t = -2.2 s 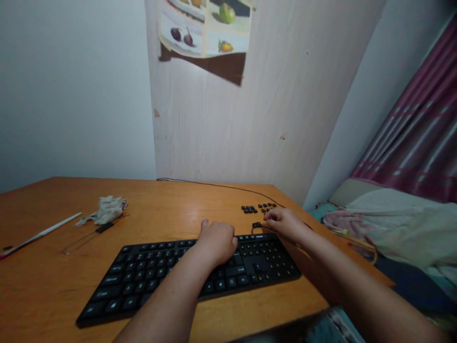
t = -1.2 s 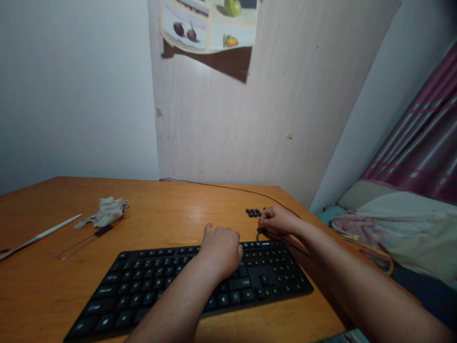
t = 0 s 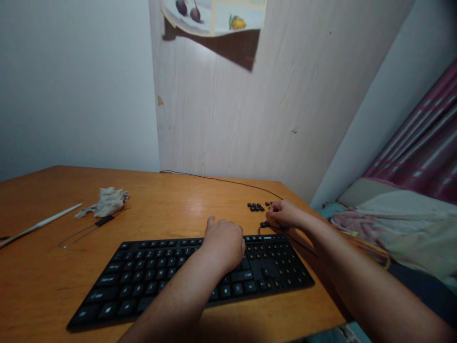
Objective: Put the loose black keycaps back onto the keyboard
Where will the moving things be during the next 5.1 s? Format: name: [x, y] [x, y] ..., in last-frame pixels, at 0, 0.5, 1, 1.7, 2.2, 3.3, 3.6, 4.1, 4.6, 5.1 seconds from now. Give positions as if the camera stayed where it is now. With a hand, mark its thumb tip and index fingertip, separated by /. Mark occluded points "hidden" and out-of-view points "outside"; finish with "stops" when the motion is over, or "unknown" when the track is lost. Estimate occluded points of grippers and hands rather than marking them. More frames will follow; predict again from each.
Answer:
black keycap: [268, 223] [267, 221] [262, 219] [271, 269] [273, 285] [270, 282] stops
right hand: [271, 218]/[274, 220] [269, 226]/[264, 222] [266, 227]/[263, 227] [279, 275]/[274, 271] [284, 299]/[281, 304] [300, 331]/[269, 288] [301, 333]/[267, 292] [299, 327]/[277, 303] [294, 251]/[284, 248] [271, 223]/[268, 224]

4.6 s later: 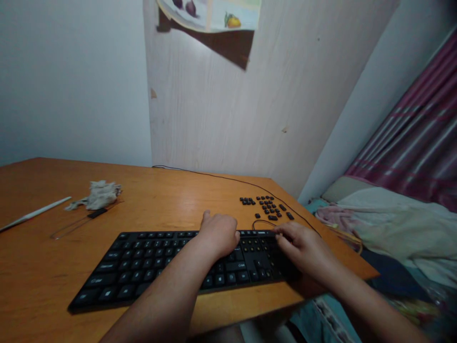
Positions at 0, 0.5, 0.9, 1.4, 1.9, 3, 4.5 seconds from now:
black keycap: [257, 216] [257, 215] [257, 216] [265, 256] [268, 271] stops
right hand: [280, 238]/[272, 236] [261, 216]/[259, 217] [259, 216]/[256, 217] [270, 260]/[267, 259] [273, 278]/[269, 277] [272, 275]/[272, 279] [274, 277]/[269, 277]

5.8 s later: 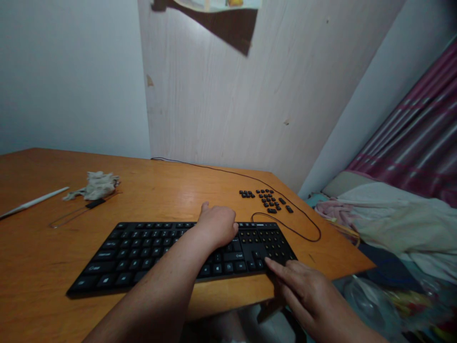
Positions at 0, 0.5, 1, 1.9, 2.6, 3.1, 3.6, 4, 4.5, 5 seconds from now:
left hand: [236, 224]/[231, 228] [237, 224]/[231, 228] [237, 224]/[231, 228] [236, 224]/[230, 229] [254, 250]/[237, 211] [232, 291]/[235, 219] [233, 274]/[237, 213] [240, 184]/[236, 182] [233, 192]/[234, 189] [235, 193]/[236, 192]

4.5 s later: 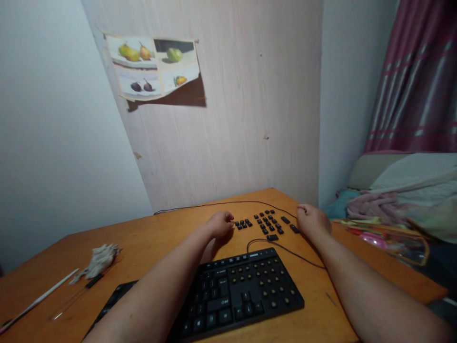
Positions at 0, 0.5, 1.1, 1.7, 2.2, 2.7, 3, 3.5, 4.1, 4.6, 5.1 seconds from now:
black keycap: [236, 223] [237, 222] [234, 224] [226, 256] [232, 268] stops
left hand: [231, 226]/[233, 221] [235, 226]/[237, 223] [232, 227]/[232, 227] [224, 262]/[226, 260] [231, 274]/[232, 270] [232, 272]/[231, 272] [232, 271]/[232, 273] [236, 279]/[231, 284] [223, 238]/[225, 239] [235, 229]/[236, 228] [239, 229]/[237, 228]

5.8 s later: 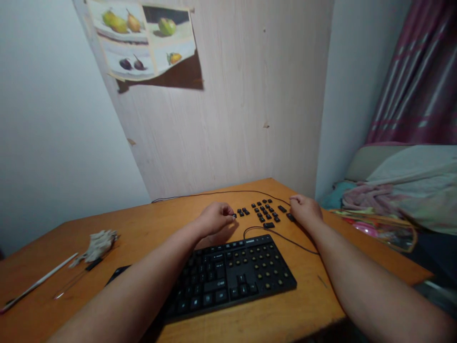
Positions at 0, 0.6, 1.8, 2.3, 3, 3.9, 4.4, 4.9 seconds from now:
black keycap: [234, 215] [234, 248] [252, 261] [251, 255] [248, 260] [233, 243] [237, 251] [236, 249]
left hand: [232, 221]/[232, 221] [231, 252]/[232, 254] [251, 266]/[251, 272] [252, 258]/[250, 263] [245, 265]/[250, 260] [232, 246]/[233, 244] [236, 255]/[237, 253] [235, 255]/[234, 253]

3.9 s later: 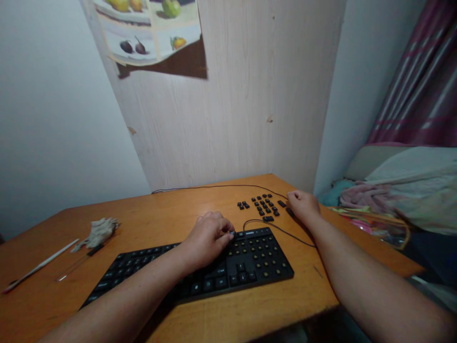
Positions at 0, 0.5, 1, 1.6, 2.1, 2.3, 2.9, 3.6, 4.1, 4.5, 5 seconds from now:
black keycap: [233, 233] [237, 242] [236, 240] [236, 241] [235, 240] [236, 241] [236, 241] hidden hidden hidden hidden
left hand: [232, 236]/[233, 235] [236, 245]/[236, 243] [235, 246]/[234, 244] [235, 245]/[234, 243] [234, 245]/[233, 243] [236, 245]/[234, 244] [236, 245]/[235, 245] [234, 244]/[233, 244] stops
right hand: [290, 194]/[288, 202] [290, 194]/[288, 201] [290, 195]/[288, 202] [290, 195]/[288, 200] [290, 194]/[287, 201] [290, 194]/[287, 200] [290, 194]/[288, 201] [288, 193]/[285, 198] [287, 191]/[283, 194] [288, 193]/[284, 196] [288, 194]/[285, 197]

